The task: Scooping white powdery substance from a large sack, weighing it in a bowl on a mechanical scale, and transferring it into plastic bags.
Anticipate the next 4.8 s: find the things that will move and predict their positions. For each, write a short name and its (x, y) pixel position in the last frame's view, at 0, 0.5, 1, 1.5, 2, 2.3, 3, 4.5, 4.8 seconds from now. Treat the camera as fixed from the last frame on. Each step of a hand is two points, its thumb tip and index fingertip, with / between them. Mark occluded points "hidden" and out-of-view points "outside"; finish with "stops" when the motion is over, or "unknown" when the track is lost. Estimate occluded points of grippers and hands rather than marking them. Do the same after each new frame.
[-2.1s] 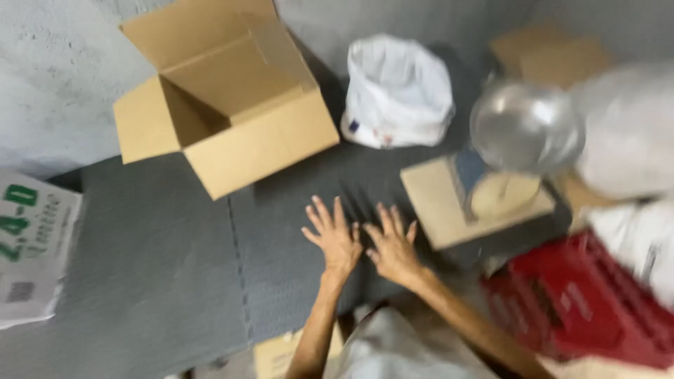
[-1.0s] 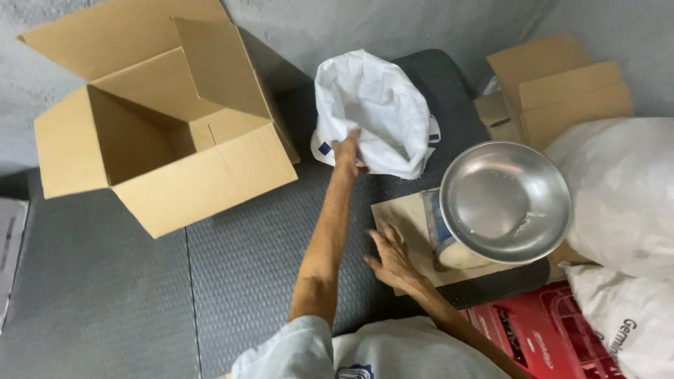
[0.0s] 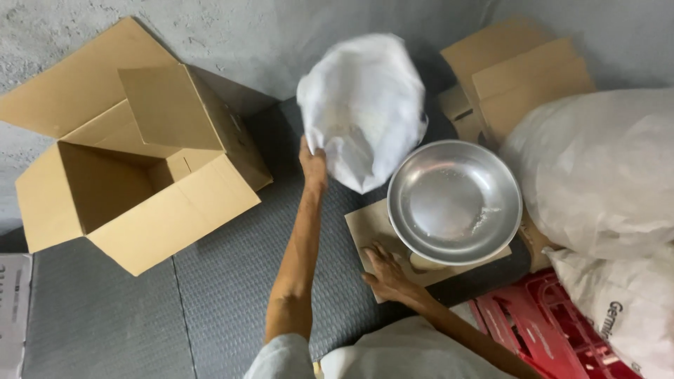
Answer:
white woven sack with printed logo: (362, 111) (327, 125) (316, 194) (291, 221) (310, 273) (328, 336) outside outside outside
left hand: (320, 152)/(312, 129) (268, 159)/(269, 122) (254, 216)/(262, 180) (260, 265)/(250, 225) (265, 304)/(247, 282) (266, 363)/(283, 307) outside/(415, 340) outside (626, 162)/(625, 147)
right hand: (364, 276)/(365, 248) (359, 284)/(360, 255) (346, 297)/(348, 266) (314, 292)/(320, 261) (275, 344)/(285, 332) outside outside (577, 359)/(598, 334) outside/(588, 364)

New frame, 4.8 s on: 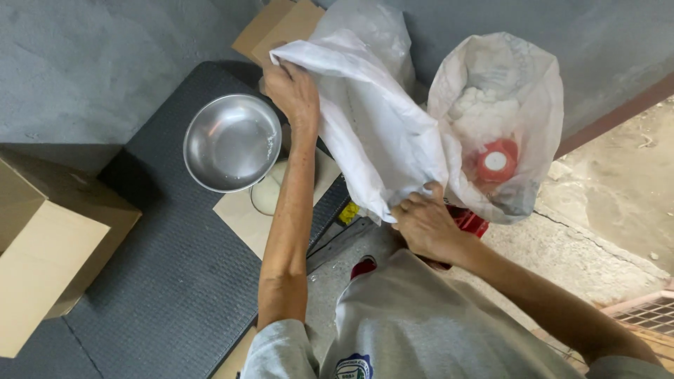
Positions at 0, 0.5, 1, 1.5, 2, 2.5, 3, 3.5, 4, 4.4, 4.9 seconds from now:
white woven sack with printed logo: (374, 126) (372, 146) (359, 111) (360, 57) (456, 36) (517, 52) (530, 54) (532, 57) (546, 51) (540, 60) (558, 50)
left hand: (282, 58)/(283, 50) (311, 82)/(300, 60) (315, 56)/(284, 29) (276, 115)/(269, 110) (331, 57)/(351, 46) (381, 47)/(369, 22) (388, 66)/(378, 33) (386, 74)/(384, 54) (399, 93)/(407, 48) (397, 65)/(395, 50) (395, 57)/(396, 41)
right hand: (397, 225)/(395, 211) (404, 131)/(434, 86) (332, 146)/(362, 37) outside (581, 33)/(565, 16) (555, 95)/(552, 74) (559, 87)/(551, 76) (572, 91)/(579, 81) (557, 91)/(574, 71) (571, 87)/(588, 68) (586, 80)/(601, 60)

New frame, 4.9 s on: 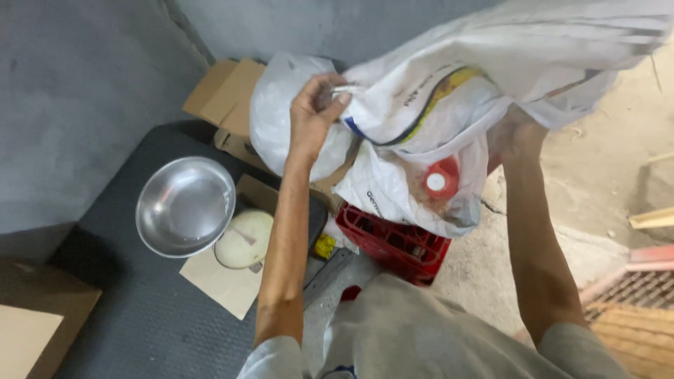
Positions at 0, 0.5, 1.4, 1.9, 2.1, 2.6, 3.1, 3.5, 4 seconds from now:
white woven sack with printed logo: (495, 68) (477, 74) (482, 65) (494, 62) (511, 55) (505, 61) (473, 66) (387, 61) (339, 77)
left hand: (349, 93)/(347, 78) (348, 118)/(348, 100) (328, 102)/(317, 82) (378, 151)/(374, 132) (398, 137)/(407, 104) (374, 131)/(333, 108) (384, 147)/(372, 120) (413, 148)/(358, 94) (335, 120)/(313, 95)
right hand: (527, 90)/(537, 71) (521, 90)/(528, 77) (538, 85)/(542, 68) (511, 107)/(512, 94) (506, 113)/(509, 96) (504, 110)/(519, 95) (488, 98)/(505, 81) (418, 85)/(453, 50) (403, 97)/(433, 44)

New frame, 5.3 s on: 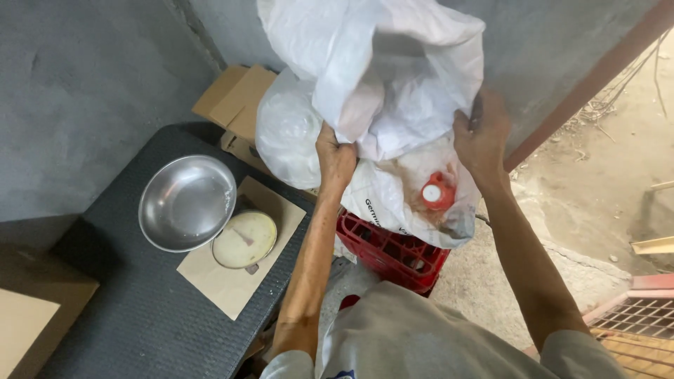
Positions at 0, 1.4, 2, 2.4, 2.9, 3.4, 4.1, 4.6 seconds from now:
white woven sack with printed logo: (379, 72) (390, 60) (272, 41) (200, 44) (259, 39) (253, 44) (196, 94) (147, 146)
large translucent bag stuffed with plastic bags: (291, 132) (291, 132) (291, 132) (291, 132) (317, 133) (310, 129) (310, 144) (321, 144)
left hand: (347, 138)/(341, 102) (360, 121)/(337, 88) (217, 58)/(183, 39) (155, 55)/(130, 44) (221, 52)/(230, 51) (224, 58)/(229, 60) (151, 65)/(151, 77) (98, 140)/(115, 149)
right hand: (459, 113)/(471, 94) (401, 103)/(400, 71) (285, 42)/(268, 10) (263, 161)/(260, 100) (355, 143)/(347, 114) (355, 128)/(347, 103) (345, 126)/(342, 108) (335, 119)/(340, 98)

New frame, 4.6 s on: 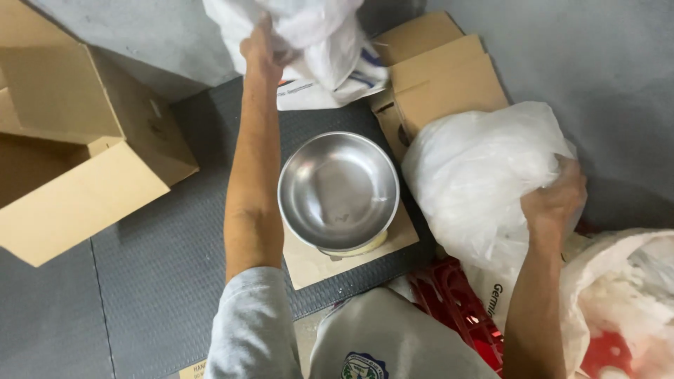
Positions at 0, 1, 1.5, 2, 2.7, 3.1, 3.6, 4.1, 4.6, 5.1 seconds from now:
white woven sack with printed logo: (300, 47) (260, 66) stops
large translucent bag stuffed with plastic bags: (487, 184) (497, 169) (499, 177) (482, 199) (469, 192) (469, 178) (470, 174) (463, 185) (463, 190) (474, 165)
small clear plastic bag: hidden hidden hidden hidden hidden hidden hidden (430, 229) (455, 242) (456, 232)
left hand: (266, 18)/(270, 33) (471, 176)/(490, 138) (458, 197)/(451, 159) (433, 230)/(411, 200) (433, 216)/(434, 184) (445, 224)/(450, 184) (406, 208)/(406, 191) (412, 203)/(434, 199) (420, 217)/(425, 199) (439, 220)/(428, 202)
right hand: (531, 175)/(559, 157) (488, 196)/(496, 161) (479, 197)/(519, 181) (520, 211)/(538, 193) (588, 223)/(574, 207) (511, 205)/(553, 173) (483, 204)/(491, 190) (465, 238)/(466, 232) (538, 253)/(554, 245) (469, 275)/(478, 261)

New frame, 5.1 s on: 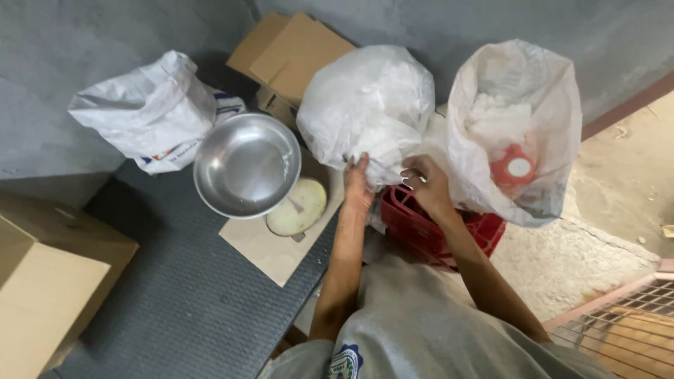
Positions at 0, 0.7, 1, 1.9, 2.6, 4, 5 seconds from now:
small clear plastic bag: (383, 158) (388, 175) (383, 186) (370, 211) (393, 216) (386, 216) (386, 223)
left hand: (367, 157)/(357, 156) (390, 169)/(387, 153) (380, 180)/(368, 162) (344, 194)/(350, 191) (362, 224)/(366, 220) (343, 186)/(352, 186) (349, 198)/(361, 200)
right hand: (408, 179)/(407, 164) (401, 159)/(398, 145) (418, 166)/(415, 159) (389, 211)/(389, 211) (432, 198)/(422, 193) (410, 219)/(405, 216) (420, 211)/(409, 212)

